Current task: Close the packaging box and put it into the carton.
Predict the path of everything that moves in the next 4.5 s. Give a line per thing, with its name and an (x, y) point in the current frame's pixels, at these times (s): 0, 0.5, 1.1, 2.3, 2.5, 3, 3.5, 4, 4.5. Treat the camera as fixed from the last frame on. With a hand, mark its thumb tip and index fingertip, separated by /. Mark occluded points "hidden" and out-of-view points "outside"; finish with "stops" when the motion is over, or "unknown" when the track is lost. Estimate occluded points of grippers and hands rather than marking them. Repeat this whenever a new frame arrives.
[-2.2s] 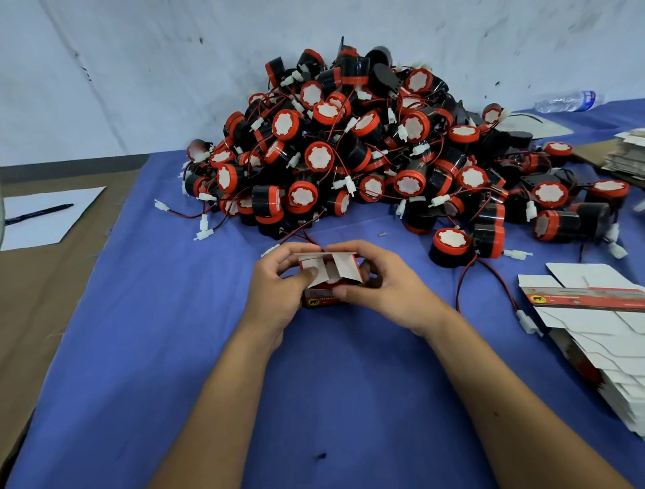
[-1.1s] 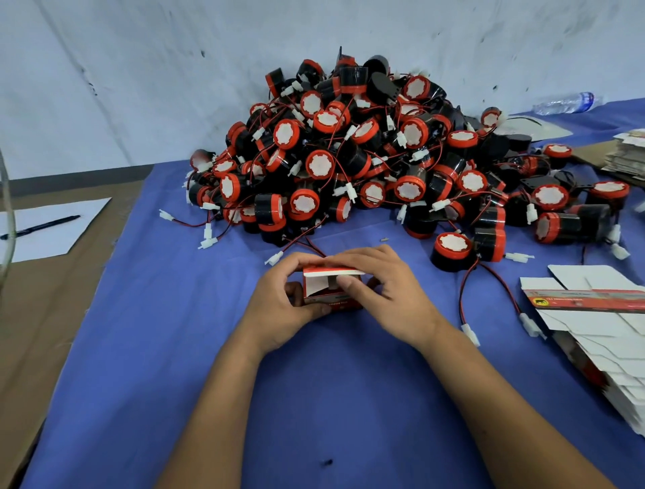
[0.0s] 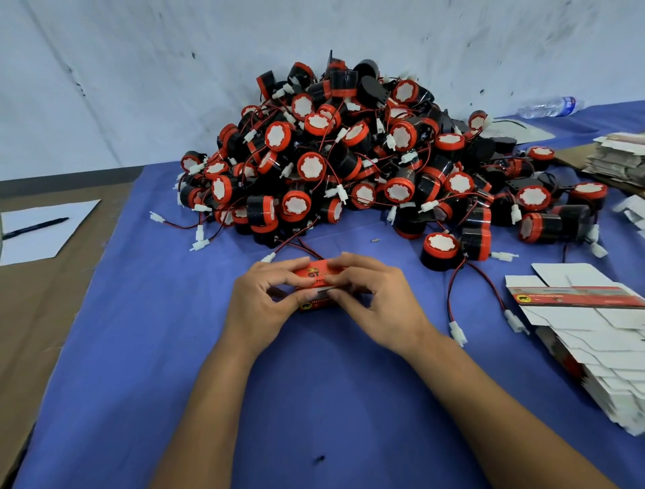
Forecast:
red packaging box: (317, 281) (313, 277) (313, 287) (303, 279) (300, 271) (298, 272) (308, 298) stops
left hand: (316, 290)/(315, 278) (306, 291)/(311, 278) (315, 301)/(297, 259) (287, 254)/(280, 251) (322, 270)/(294, 230) (312, 269)/(286, 242) (307, 279)/(314, 279) (311, 278)/(314, 278) (309, 268)/(315, 277)
right hand: (334, 289)/(332, 282) (329, 293)/(333, 286) (302, 285)/(294, 277) (290, 309)/(302, 251) (293, 315)/(302, 270) (299, 299)/(311, 239) (326, 280)/(319, 266) (323, 281)/(316, 273) (324, 274)/(325, 277)

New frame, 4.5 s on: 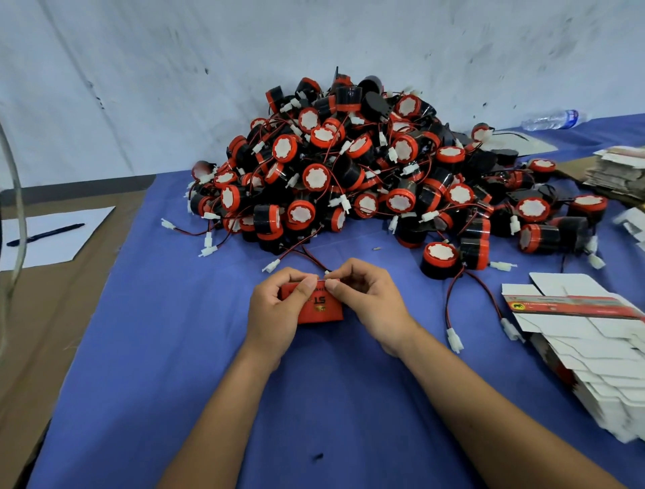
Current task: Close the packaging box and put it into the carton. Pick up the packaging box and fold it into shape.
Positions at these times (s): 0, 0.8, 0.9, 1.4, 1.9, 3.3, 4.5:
red packaging box: (313, 302) outside outside hidden hidden hidden hidden
red and white packaging box: (569, 307) (569, 307) (569, 307) (569, 307) (524, 297) (315, 275) (314, 267)
left hand: (313, 275)/(318, 284) outside outside outside (509, 258)/(518, 258) (298, 268)/(306, 261) (276, 236)/(308, 237)
right hand: (327, 281)/(328, 284) outside outside outside (548, 280)/(573, 299) (333, 259)/(339, 233) (322, 280)/(333, 235)

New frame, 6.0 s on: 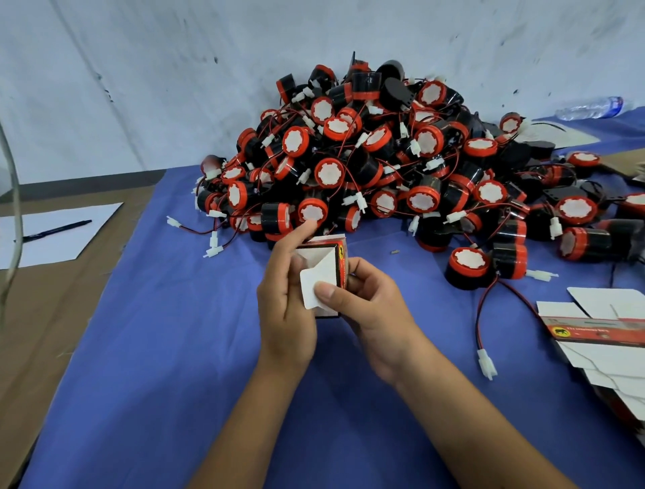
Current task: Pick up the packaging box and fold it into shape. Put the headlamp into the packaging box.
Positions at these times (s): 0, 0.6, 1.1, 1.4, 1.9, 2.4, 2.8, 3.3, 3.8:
red and white packaging box: (324, 274) (353, 269) (331, 269) (334, 256) (252, 269) (227, 272) (152, 283) (240, 272) (313, 321)
black and red headlamp: (276, 220) (276, 220) (276, 220) (276, 220) (276, 220) (297, 222) (305, 225) (318, 231) (279, 269)
left hand: (303, 263)/(309, 223) (329, 270)/(331, 226) (306, 263)/(315, 237) (335, 262)/(320, 241) (222, 285)/(231, 288) (196, 289)/(204, 292) (133, 313)/(130, 307) (220, 286)/(227, 283) (303, 287)/(303, 261)
right hand: (318, 289)/(319, 272) (343, 279)/(340, 259) (334, 304)/(327, 264) (341, 306)/(320, 287) (306, 250)/(300, 237) (284, 224)/(285, 212) (234, 287)/(203, 245) (338, 204)/(300, 234) (266, 298)/(273, 253)

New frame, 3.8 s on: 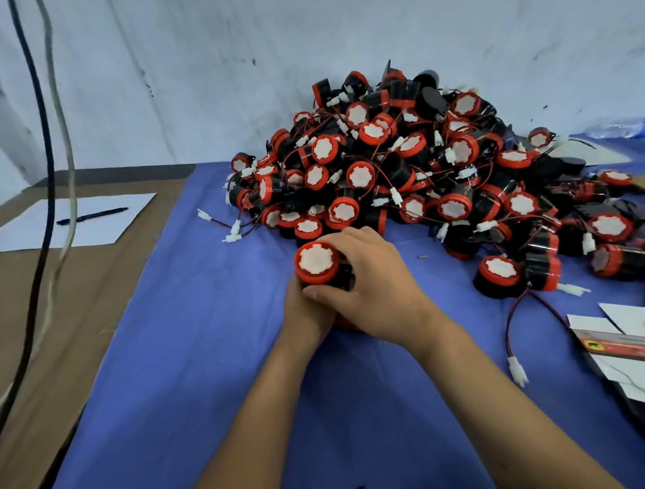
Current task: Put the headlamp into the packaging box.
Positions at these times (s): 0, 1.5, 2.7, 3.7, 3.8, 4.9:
red and white packaging box: (341, 319) (353, 263) (373, 287) (374, 275) (375, 270) (380, 272)
black and red headlamp: (321, 264) hidden (375, 290) hidden hidden hidden
left hand: (333, 285)/(334, 260) (352, 281)/(352, 276) (359, 284)/(359, 266) (375, 279)/(364, 278) (372, 281)/(365, 280) (384, 314)/(375, 278)
right hand: (306, 290)/(313, 248) (362, 288)/(349, 286) (407, 264)/(398, 267) (395, 272)/(386, 280) (385, 275)/(375, 280) (377, 288)/(371, 306)

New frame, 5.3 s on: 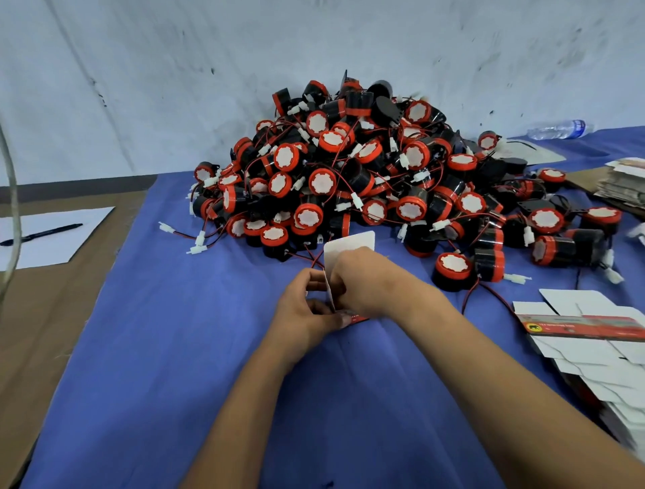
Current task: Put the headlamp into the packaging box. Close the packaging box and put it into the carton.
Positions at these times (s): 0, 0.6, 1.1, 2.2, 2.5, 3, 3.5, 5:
red and white packaging box: (345, 282) (354, 293) (341, 310) (340, 305) (341, 302) (340, 300) (342, 295) outside
left hand: (352, 319)/(336, 286) (335, 288)/(338, 276) (317, 301)/(331, 284) (337, 328)/(334, 286) (341, 323)/(334, 278) (345, 321)/(333, 274) (331, 301)/(328, 287) outside
right hand: (343, 288)/(350, 297) (361, 278)/(356, 271) (351, 309)/(341, 286) (346, 308)/(337, 278) (347, 303)/(333, 280) (344, 297)/(330, 273) (355, 293)/(344, 280) outside

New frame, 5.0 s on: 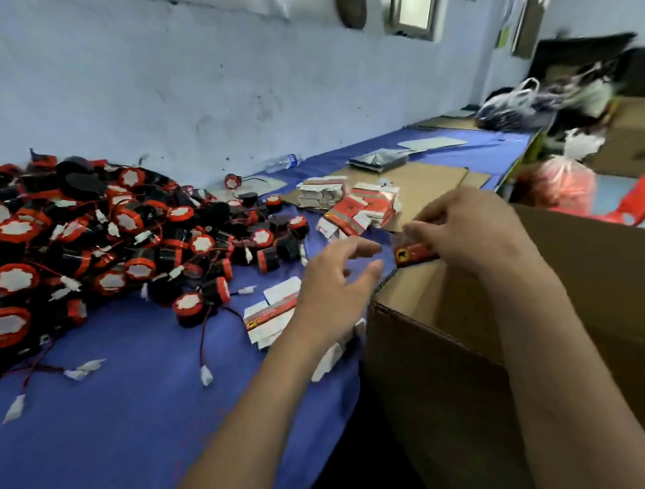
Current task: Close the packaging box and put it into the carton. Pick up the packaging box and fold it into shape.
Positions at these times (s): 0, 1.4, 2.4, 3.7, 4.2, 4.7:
red and white packaging box: (274, 312) (240, 262) outside outside outside outside
left hand: (376, 263)/(382, 252) (210, 281)/(218, 283) outside outside outside outside
right hand: (403, 222)/(410, 228) (260, 257)/(266, 269) (29, 375)/(33, 378) outside outside outside/(11, 409)

